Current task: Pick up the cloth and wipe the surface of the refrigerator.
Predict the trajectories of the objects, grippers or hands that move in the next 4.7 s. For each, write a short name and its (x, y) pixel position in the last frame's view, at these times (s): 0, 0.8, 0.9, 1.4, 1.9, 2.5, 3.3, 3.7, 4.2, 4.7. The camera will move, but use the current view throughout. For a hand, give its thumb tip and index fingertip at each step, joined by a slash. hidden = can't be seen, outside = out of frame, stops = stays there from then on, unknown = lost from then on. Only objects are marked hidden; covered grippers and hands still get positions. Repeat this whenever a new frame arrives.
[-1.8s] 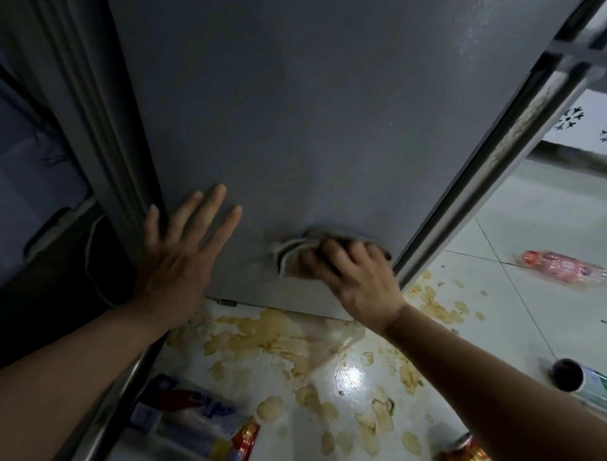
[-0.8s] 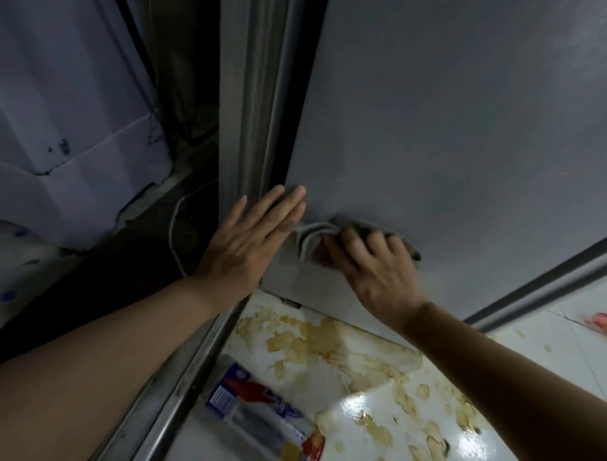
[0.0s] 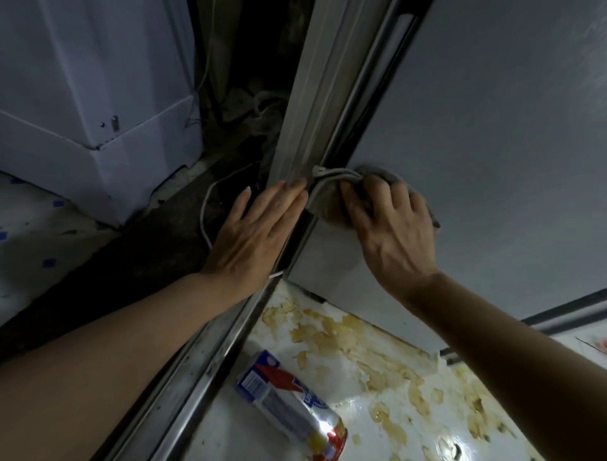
gray-brown cloth: (353, 193) (323, 268) (356, 239) (365, 287) (398, 319) (451, 335) (417, 342) (397, 337) (367, 318) (332, 297)
left hand: (270, 229)/(298, 189) (270, 259)/(304, 219) (278, 258)/(316, 218) (307, 255)/(343, 225) (311, 275)/(363, 244) (312, 289)/(363, 253) (305, 294)/(354, 259) (291, 292)/(340, 260) (285, 291)/(330, 256) (265, 283)/(299, 247)
right hand: (362, 209)/(355, 177) (330, 282)/(316, 262) (366, 256)/(350, 229) (373, 302)/(360, 284) (413, 338)/(399, 332) (470, 345)/(456, 327) (431, 349)/(421, 337) (413, 355)/(398, 338) (381, 335)/(367, 315) (341, 315)/(327, 297)

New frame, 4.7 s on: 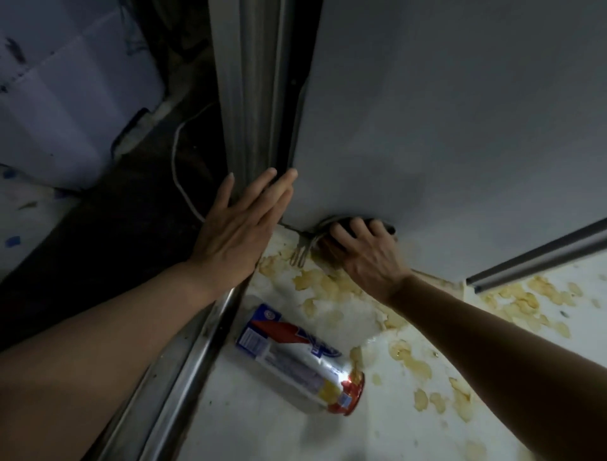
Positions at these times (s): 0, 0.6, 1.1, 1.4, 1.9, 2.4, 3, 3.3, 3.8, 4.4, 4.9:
gray-brown cloth: (335, 237) (305, 216) (331, 237) (378, 253) (433, 274) (496, 295) (451, 276) (452, 266) (530, 225) outside outside
left hand: (252, 231)/(283, 181) (255, 228)/(279, 181) (292, 231)/(334, 188) (310, 243)/(370, 197) (344, 255)/(399, 213) (438, 260)/(518, 222) (536, 253)/outside (508, 220)/outside (560, 186)/outside unknown
right hand: (348, 255)/(329, 238) (297, 247)/(272, 227) (349, 261)/(323, 242) (407, 280)/(379, 262) (468, 301)/(442, 279) (541, 326)/(531, 295) (475, 306)/(517, 270) (472, 291)/(513, 262) (599, 243)/outside outside unknown

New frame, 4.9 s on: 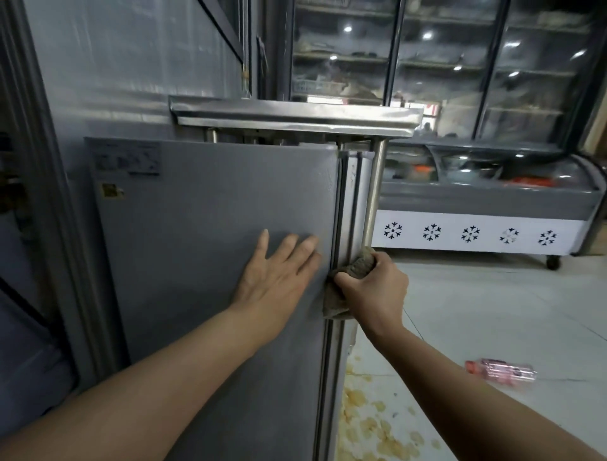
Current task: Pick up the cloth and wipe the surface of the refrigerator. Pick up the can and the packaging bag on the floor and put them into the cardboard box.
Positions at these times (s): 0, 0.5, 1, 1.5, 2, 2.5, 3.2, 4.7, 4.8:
gray-brown cloth: (345, 280) (356, 188) (356, 176) (381, 195) (342, 140) (286, 139) stops
left hand: (286, 287)/(320, 238) (287, 211)/(325, 143) (304, 190)/(333, 141) (285, 190)/(314, 165) (281, 66)/(284, 48) outside (29, 188)/(43, 176) unknown
right hand: (339, 272)/(356, 264) (350, 165)/(369, 162) (352, 153)/(359, 139) (385, 134)/(383, 115) (366, 28)/(344, 23) outside/(328, 10) (173, 184)/(219, 181) outside outside

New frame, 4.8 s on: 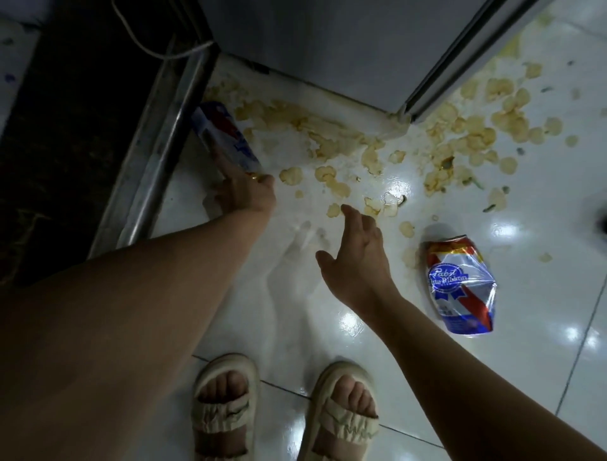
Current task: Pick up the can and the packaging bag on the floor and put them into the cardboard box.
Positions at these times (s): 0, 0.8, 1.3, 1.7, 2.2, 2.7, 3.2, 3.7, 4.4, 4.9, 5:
intact Pabst beer can: (228, 143) (430, 243) (431, 253) (451, 255) hidden hidden hidden hidden hidden hidden hidden
crushed Pabst beer can: (460, 285) (460, 285) (457, 277) (507, 288) hidden hidden hidden hidden hidden hidden hidden
left hand: (266, 174)/(210, 153) (440, 281)/(410, 218) (441, 274)/(432, 225) (461, 279)/(449, 216) unknown
right hand: (320, 248)/(346, 197) (487, 358)/(523, 317) (441, 317)/(505, 287) (478, 330)/(549, 317) unknown

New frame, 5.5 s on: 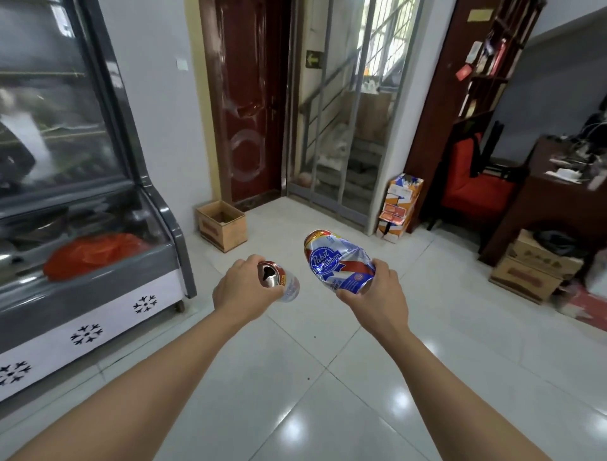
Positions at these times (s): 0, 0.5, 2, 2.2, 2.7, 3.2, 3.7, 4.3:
intact Pabst beer can: (279, 280) (309, 210) (284, 145) (272, 144) (250, 140) (243, 144) (228, 166) (224, 203)
crushed Pabst beer can: (339, 261) (348, 195) (298, 136) (284, 135) (257, 132) (238, 138) (223, 162) (216, 200)
left hand: (285, 284)/(264, 256) (323, 200)/(310, 187) (291, 137)/(282, 134) (277, 137)/(267, 136) (252, 135)/(244, 136) (240, 143)/(232, 146) (227, 164)/(223, 170) (222, 199)/(220, 205)
right hand: (336, 287)/(370, 258) (350, 203)/(368, 187) (304, 137)/(307, 131) (289, 137)/(292, 131) (262, 134)/(262, 128) (243, 143)/(238, 140) (229, 163)/(223, 161) (222, 198)/(215, 197)

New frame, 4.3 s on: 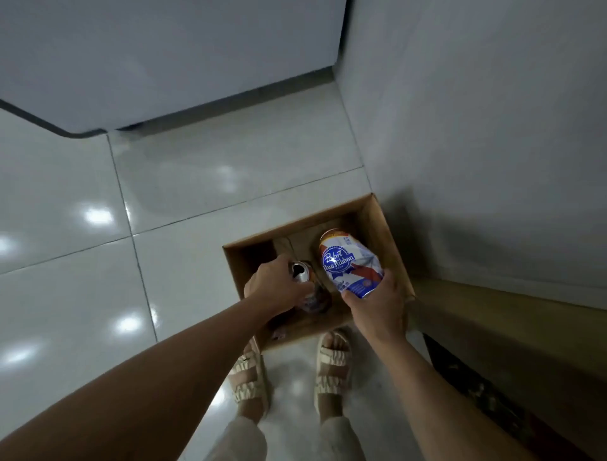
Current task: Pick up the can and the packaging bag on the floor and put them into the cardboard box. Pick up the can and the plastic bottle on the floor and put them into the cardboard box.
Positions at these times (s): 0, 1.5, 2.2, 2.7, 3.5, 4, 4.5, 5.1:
intact Pabst beer can: (309, 286) (301, 265) outside hidden hidden hidden hidden hidden
crushed Pabst beer can: (350, 263) (324, 253) outside hidden hidden hidden hidden hidden
left hand: (314, 284)/(297, 266) (295, 257)/(279, 240) unknown
right hand: (341, 290)/(381, 266) (309, 276)/(341, 246) outside unknown

